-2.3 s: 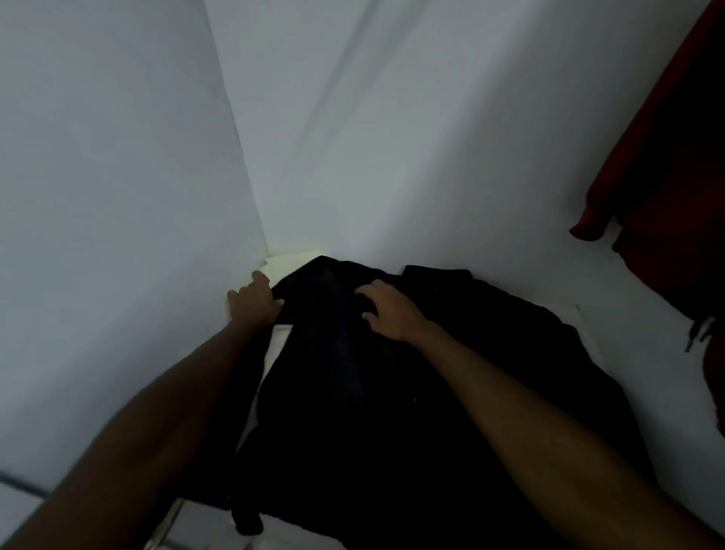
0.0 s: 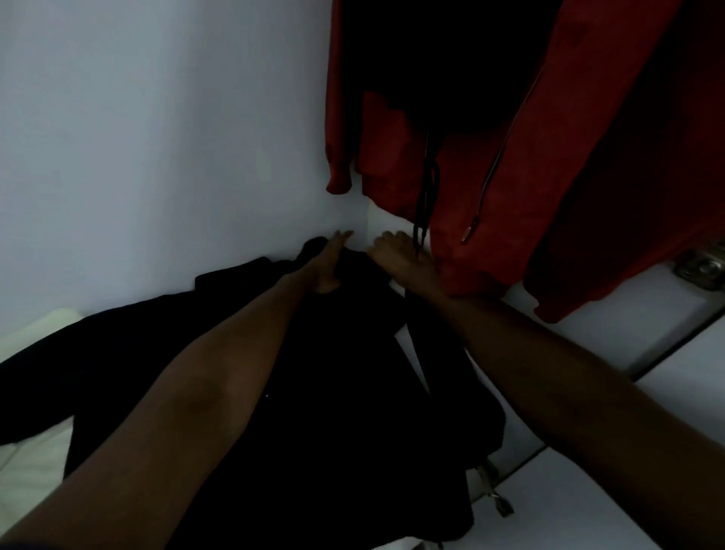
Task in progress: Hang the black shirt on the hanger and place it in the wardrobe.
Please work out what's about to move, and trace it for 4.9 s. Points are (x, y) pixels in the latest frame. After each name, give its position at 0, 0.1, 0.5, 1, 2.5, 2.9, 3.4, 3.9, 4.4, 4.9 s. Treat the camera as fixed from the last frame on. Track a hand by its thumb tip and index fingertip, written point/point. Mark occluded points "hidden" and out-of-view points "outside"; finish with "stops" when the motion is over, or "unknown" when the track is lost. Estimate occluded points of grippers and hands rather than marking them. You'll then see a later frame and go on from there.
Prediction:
black button-up shirt: hidden (278, 402) (289, 415) (264, 413) (267, 443) (259, 427) (249, 466) stops

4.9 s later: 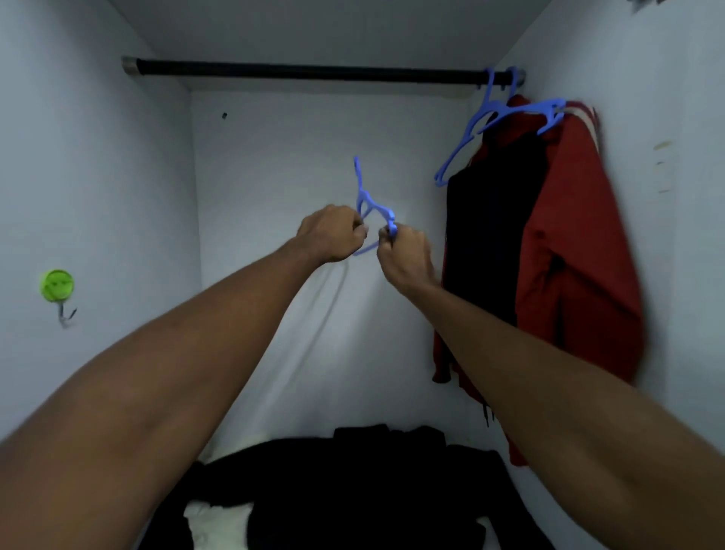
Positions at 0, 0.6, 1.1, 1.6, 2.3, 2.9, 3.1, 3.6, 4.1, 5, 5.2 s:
black button-up shirt: (362, 505) (362, 505) (362, 505) (362, 505) (316, 523) outside outside outside outside outside outside
blue plastic hanger: (370, 213) (343, 462) outside outside outside outside outside outside outside outside outside
left hand: (361, 227)/(354, 240) (333, 491)/(337, 509) outside outside outside outside outside outside outside outside outside
right hand: (389, 234)/(385, 246) (414, 494)/(395, 503) outside outside outside outside outside outside outside outside outside

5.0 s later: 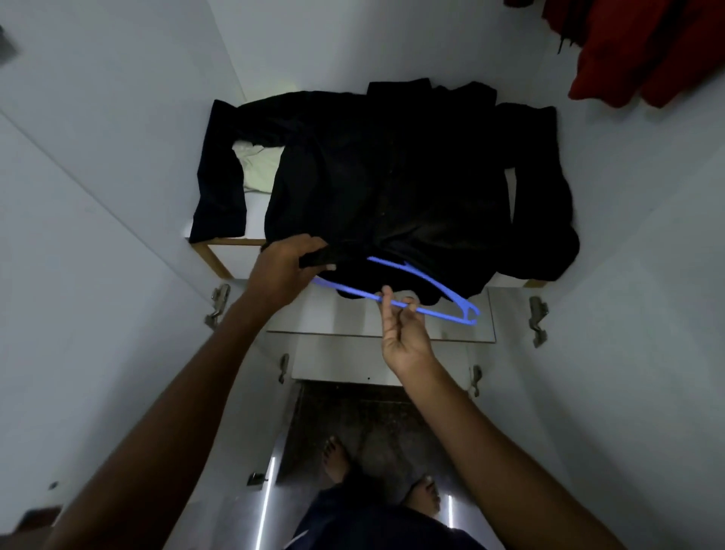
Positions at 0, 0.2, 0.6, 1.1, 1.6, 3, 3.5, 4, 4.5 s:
black button-up shirt: (391, 181) (391, 194) (387, 200) (383, 193) (375, 196) (368, 202) (373, 199) (372, 195) (368, 188)
blue plastic hanger: (379, 276) (397, 283) (412, 281) (409, 274) (386, 284) (379, 276) (383, 287) hidden hidden
left hand: (330, 267)/(327, 258) (348, 319)/(348, 312) (309, 307)/(293, 278) (267, 283)/(275, 267) (347, 283)/(356, 290) (363, 275)/(364, 275) (367, 286)/(373, 288) (371, 285)/(371, 301) (354, 268)/(355, 255)
right hand: (406, 303)/(400, 298) (407, 296)/(398, 292) (446, 300)/(435, 298) (439, 294)/(431, 291) (385, 295)/(374, 291) (404, 253)/(418, 270) (397, 276)/(391, 280) (414, 257)/(405, 262) (396, 247)/(388, 248)

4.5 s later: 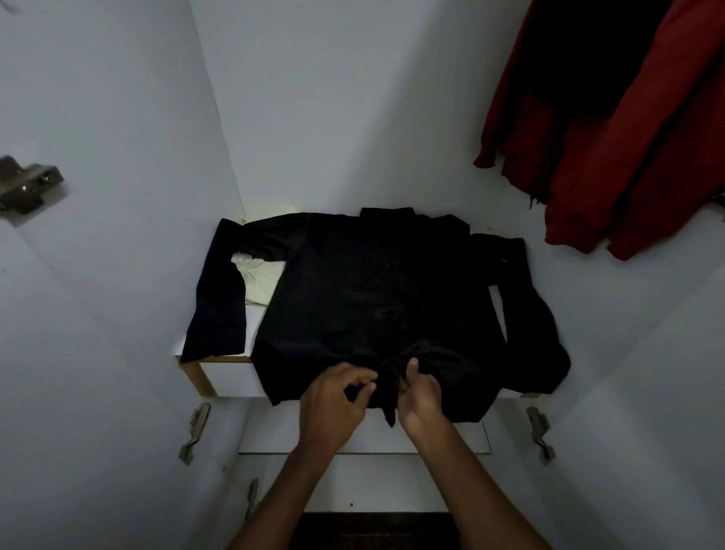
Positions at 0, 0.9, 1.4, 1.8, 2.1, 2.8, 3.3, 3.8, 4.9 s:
left hand: (374, 386)/(376, 373) (364, 350)/(374, 353) (353, 337)/(361, 347) (356, 333)/(362, 320) (360, 337)/(367, 331) (351, 322)/(365, 322) (361, 319)/(363, 307) (348, 318)/(358, 314) (358, 301)/(365, 297)
right hand: (409, 360)/(398, 360) (420, 348)/(437, 354) (415, 354)/(393, 341) (418, 341)/(401, 332) (422, 340)/(410, 335) (420, 328)/(413, 328) (418, 327)/(407, 325) (402, 329)/(400, 329) (420, 310)/(419, 303)

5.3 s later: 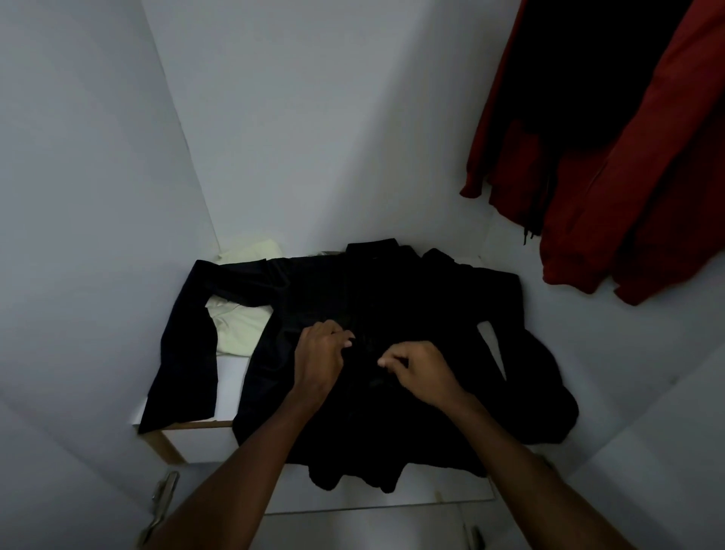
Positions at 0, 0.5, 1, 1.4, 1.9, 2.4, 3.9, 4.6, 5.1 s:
blue plastic hanger: hidden hidden hidden hidden hidden (354, 282) hidden (368, 274) (359, 274)
left hand: (340, 344)/(350, 340) (343, 332)/(354, 336) (348, 338)/(354, 336) (341, 345)/(346, 342) (323, 335)/(335, 332) (338, 330)/(346, 329) (337, 327)/(344, 325) (347, 330)/(349, 324) (336, 331)/(344, 326)
right hand: (384, 357)/(383, 362) (420, 340)/(409, 342) (398, 341)/(389, 339) (396, 339)/(388, 342) (414, 355)/(423, 326) (428, 340)/(430, 314) (391, 334)/(393, 323) (400, 337)/(392, 331) (386, 328)/(388, 336)

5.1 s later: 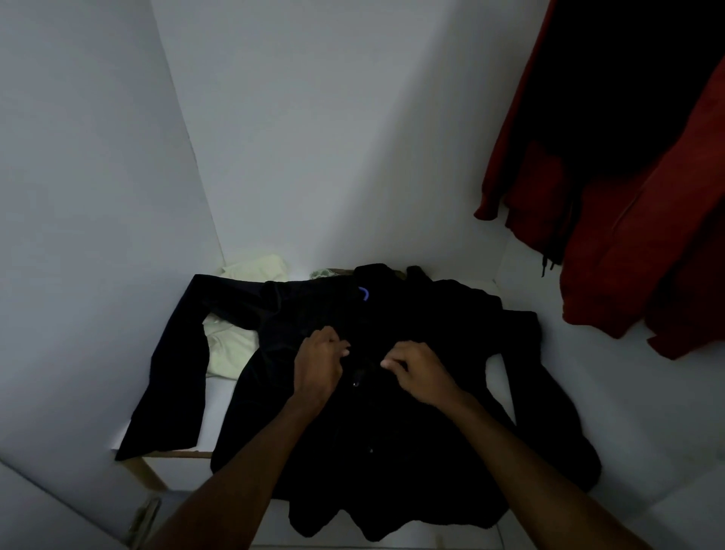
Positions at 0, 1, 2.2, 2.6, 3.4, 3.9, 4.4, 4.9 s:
blue plastic hanger: (364, 296) (376, 290) (379, 287) (378, 291) (383, 292) (380, 300) (386, 301) (383, 295)
left hand: (336, 356)/(345, 351) (344, 347)/(346, 343) (345, 327)/(347, 325) (336, 330)/(344, 324) (355, 329)/(358, 321) (352, 335)/(349, 338) (351, 332)/(354, 328) (348, 318)/(357, 323)
right hand: (389, 357)/(390, 366) (412, 351)/(402, 345) (400, 333)/(398, 334) (400, 318)/(402, 329) (408, 332)/(403, 334) (411, 330)/(404, 329) (413, 332)/(409, 332) (413, 332)/(404, 330)

